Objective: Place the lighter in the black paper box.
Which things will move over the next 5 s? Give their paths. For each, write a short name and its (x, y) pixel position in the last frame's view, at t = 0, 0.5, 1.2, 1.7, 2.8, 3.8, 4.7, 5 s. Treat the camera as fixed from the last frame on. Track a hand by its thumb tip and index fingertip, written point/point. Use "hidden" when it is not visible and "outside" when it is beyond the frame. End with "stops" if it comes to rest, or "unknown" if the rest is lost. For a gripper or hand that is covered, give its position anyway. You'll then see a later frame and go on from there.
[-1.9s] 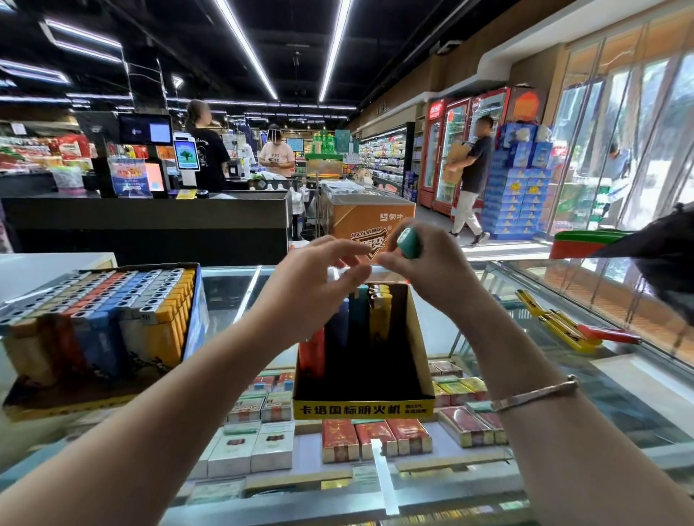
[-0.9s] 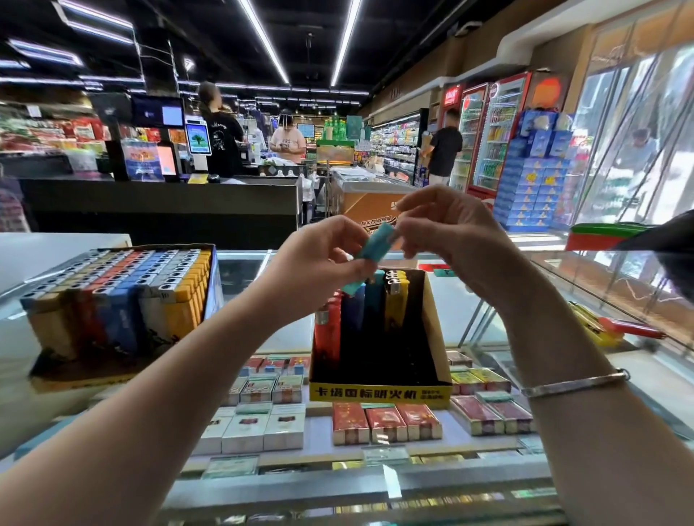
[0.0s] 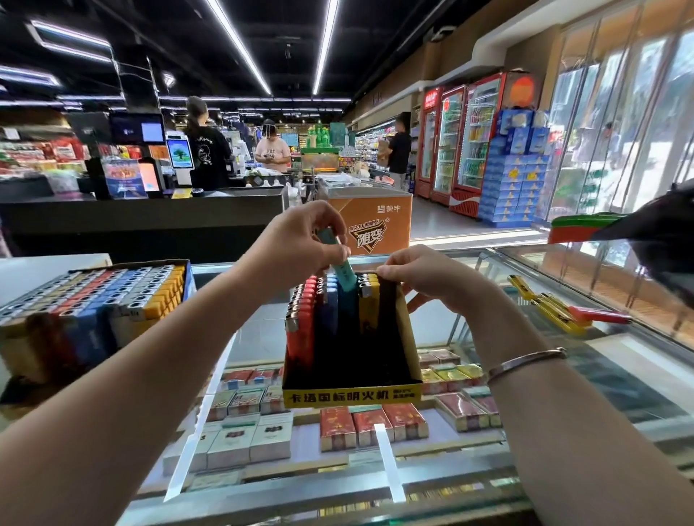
black and yellow paper box: (351, 347) (351, 347) (351, 347) (349, 347) (352, 327) (352, 327) (350, 335) (345, 344)
teal lighter: (338, 260) (336, 268) (349, 304) (348, 306) hidden hidden hidden hidden
teal lighter: hidden hidden hidden hidden hidden hidden (449, 304) (393, 263)
red lighter: (407, 269) (407, 269) (407, 269) (407, 269) hidden hidden (476, 299) (428, 271)
teal lighter: hidden hidden hidden hidden hidden (412, 241) (436, 268) (428, 219)
left hand: (351, 253)/(348, 237) (340, 265)/(329, 247) (347, 271)/(351, 274) (346, 291)/(358, 279) (318, 278)/(345, 272) (321, 275)/(345, 271) (317, 285)/(345, 280) (325, 279)/(344, 287)
right hand: (376, 268)/(376, 283) (375, 269)/(377, 284) (376, 269)/(378, 284) (427, 237)/(418, 245) (420, 276)/(417, 272) (428, 243)/(415, 238) (433, 296)/(436, 291) (386, 234)/(395, 234)

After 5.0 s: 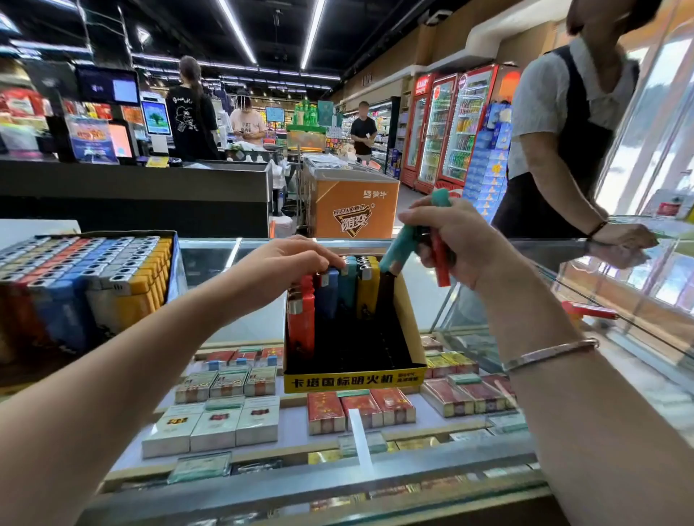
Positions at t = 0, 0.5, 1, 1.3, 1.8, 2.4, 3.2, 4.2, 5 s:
teal lighter: (400, 248) (360, 243) (338, 242) (343, 271) (360, 281) (348, 289) (349, 291) hidden hidden
red lighter: (440, 258) (398, 267) (415, 271) (426, 288) (425, 289) (427, 291) (418, 245) (343, 286) (307, 323)
teal lighter: (440, 204) (406, 216) (414, 212) (406, 233) (404, 235) (404, 236) (437, 218) (421, 234) (392, 243)
left hand: (329, 261)/(351, 270) (348, 276)/(363, 231) (345, 234)/(334, 207) (360, 256)/(363, 241) (352, 272)/(350, 261) (358, 275)/(360, 263) (367, 254)/(375, 254) (332, 264)/(339, 247) (329, 292)/(343, 282)
right hand: (395, 217)/(404, 218) (357, 214)/(365, 221) (373, 224)/(378, 228) (375, 256)/(380, 254) (374, 254)/(379, 257) (374, 256)/(381, 258) (404, 186)/(401, 206) (391, 192)/(394, 227) (362, 246)/(374, 265)

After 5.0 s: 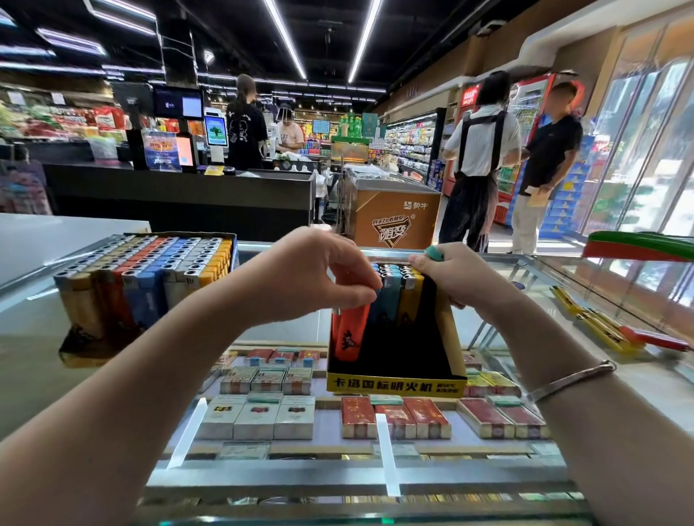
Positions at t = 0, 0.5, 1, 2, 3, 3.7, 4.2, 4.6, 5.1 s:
red lighter: (351, 325) (347, 333) (337, 330) (337, 331) hidden hidden hidden hidden hidden
teal lighter: (435, 255) (435, 255) (436, 255) (381, 274) (391, 253) (399, 246) (395, 260) (391, 292) (389, 297)
left hand: (374, 297)/(388, 289) (361, 312)/(370, 303) (355, 318)/(370, 310) (370, 280)/(377, 256) (384, 256)/(408, 242) (404, 259)/(406, 235) (404, 265)/(428, 227) (403, 290)/(406, 268) (403, 275)/(404, 276)
right hand: (405, 256)/(416, 275) (407, 256)/(424, 272) (407, 259)/(422, 276) (397, 296)/(386, 263) (424, 261)/(422, 262) (418, 266)/(415, 273) (418, 270)/(414, 278) stops

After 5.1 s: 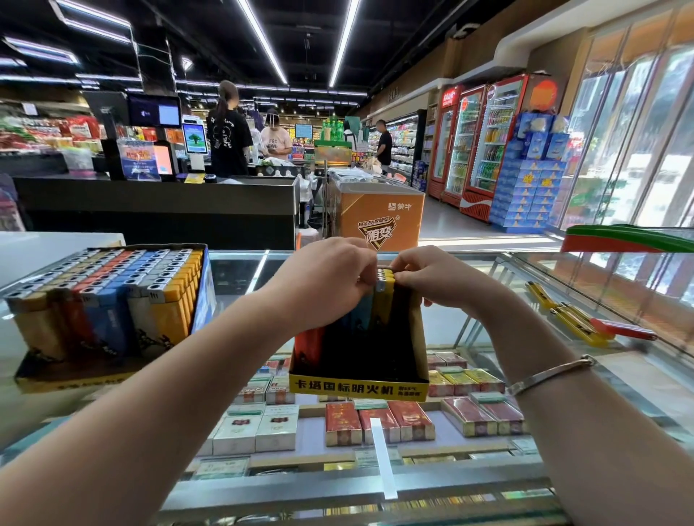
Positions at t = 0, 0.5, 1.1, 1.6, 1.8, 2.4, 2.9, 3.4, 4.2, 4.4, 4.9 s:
black and yellow paper box: (359, 338) (353, 339) (371, 338) (399, 345) (402, 346) stops
blue lighter: hidden (476, 290) (471, 290) (513, 267) (513, 277) (511, 306) (485, 217) (419, 253) (488, 232) (487, 234) (495, 233)
yellow lighter: hidden hidden hidden hidden hidden hidden (461, 251) (402, 303) (419, 292) (419, 306) (425, 316)
yellow lighter: hidden hidden hidden hidden hidden hidden (474, 256) (428, 300) (469, 271) (469, 273) (472, 268)
left hand: (376, 279)/(376, 280) (367, 281)/(378, 282) (366, 267)/(386, 273) (388, 269)/(409, 270) (393, 274)/(410, 277) (390, 277)/(413, 284) (394, 275)/(405, 271) (396, 274)/(404, 251) (415, 268)/(416, 253) (433, 273)/(438, 260) (437, 271)/(445, 273)
right hand: (393, 276)/(388, 282) (456, 245)/(448, 250) (481, 292)/(479, 290) (536, 287)/(532, 278) (563, 315)/(568, 312) (506, 315)/(514, 313) (441, 247)/(441, 229) (380, 295)/(375, 271) (443, 234)/(455, 245) stops

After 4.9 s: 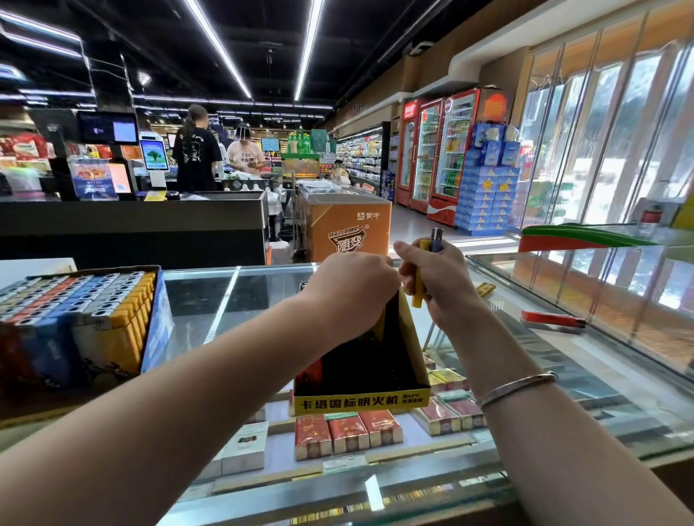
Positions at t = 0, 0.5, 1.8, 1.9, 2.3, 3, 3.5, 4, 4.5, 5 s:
blue lighter: (436, 241) (421, 247) (437, 260) (435, 264) (422, 268) (420, 268) (397, 242) (360, 255) (332, 314) (334, 323)
yellow lighter: (420, 273) (405, 257) (361, 304) (366, 308) (381, 324) (380, 327) (373, 326) (373, 326) hidden hidden
left hand: (387, 279)/(396, 280) (376, 293)/(388, 263) (366, 285)/(376, 270) (374, 290)/(386, 276) (391, 296)/(396, 287) (394, 298)/(402, 296) (367, 288)/(377, 249) (342, 252)/(345, 242) (331, 301)/(340, 283) (355, 304)/(355, 293)
right hand: (395, 243)/(406, 254) (385, 260)/(387, 240) (416, 247)/(413, 251) (414, 249)/(410, 255) (397, 250)/(392, 259) (395, 249)/(390, 261) (359, 253)/(383, 259) (356, 281)/(355, 277) (372, 274)/(372, 292) (373, 270)/(370, 293)

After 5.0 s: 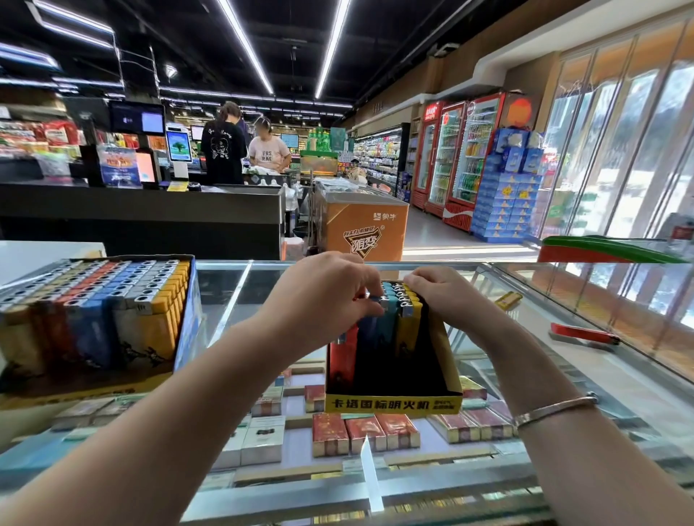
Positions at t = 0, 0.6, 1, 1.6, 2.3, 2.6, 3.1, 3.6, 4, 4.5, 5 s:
black and yellow paper box: (391, 354) (391, 353) (402, 348) (406, 345) (403, 346) (403, 345) (390, 348) (382, 351) stops
yellow lighter: (507, 302) (507, 302) (507, 302) (507, 302) (484, 279) (473, 269) (454, 252) (397, 237) (392, 246) (399, 317) (381, 325)
red lighter: (584, 335) (584, 335) (584, 335) (563, 332) (503, 304) (493, 303) (468, 240) (419, 243) (419, 249) (453, 260) (445, 264)
left hand: (389, 305)/(388, 294) (386, 323)/(383, 294) (386, 351)/(391, 282) (395, 328)/(403, 277) (395, 329)/(403, 277) (398, 325)/(403, 276) (408, 309)/(379, 288) (392, 270)/(387, 268) (397, 272)/(402, 256) (406, 300)/(405, 299) (415, 290)/(389, 299)
right hand: (403, 272)/(399, 295) (402, 273)/(396, 295) (427, 261)/(422, 271) (576, 345)/(577, 340) (525, 311)/(498, 296) (514, 309)/(508, 311) (440, 253)/(440, 229) (403, 215)/(378, 226) (391, 229)/(377, 225) (429, 241)/(423, 248) (421, 248)/(415, 257)

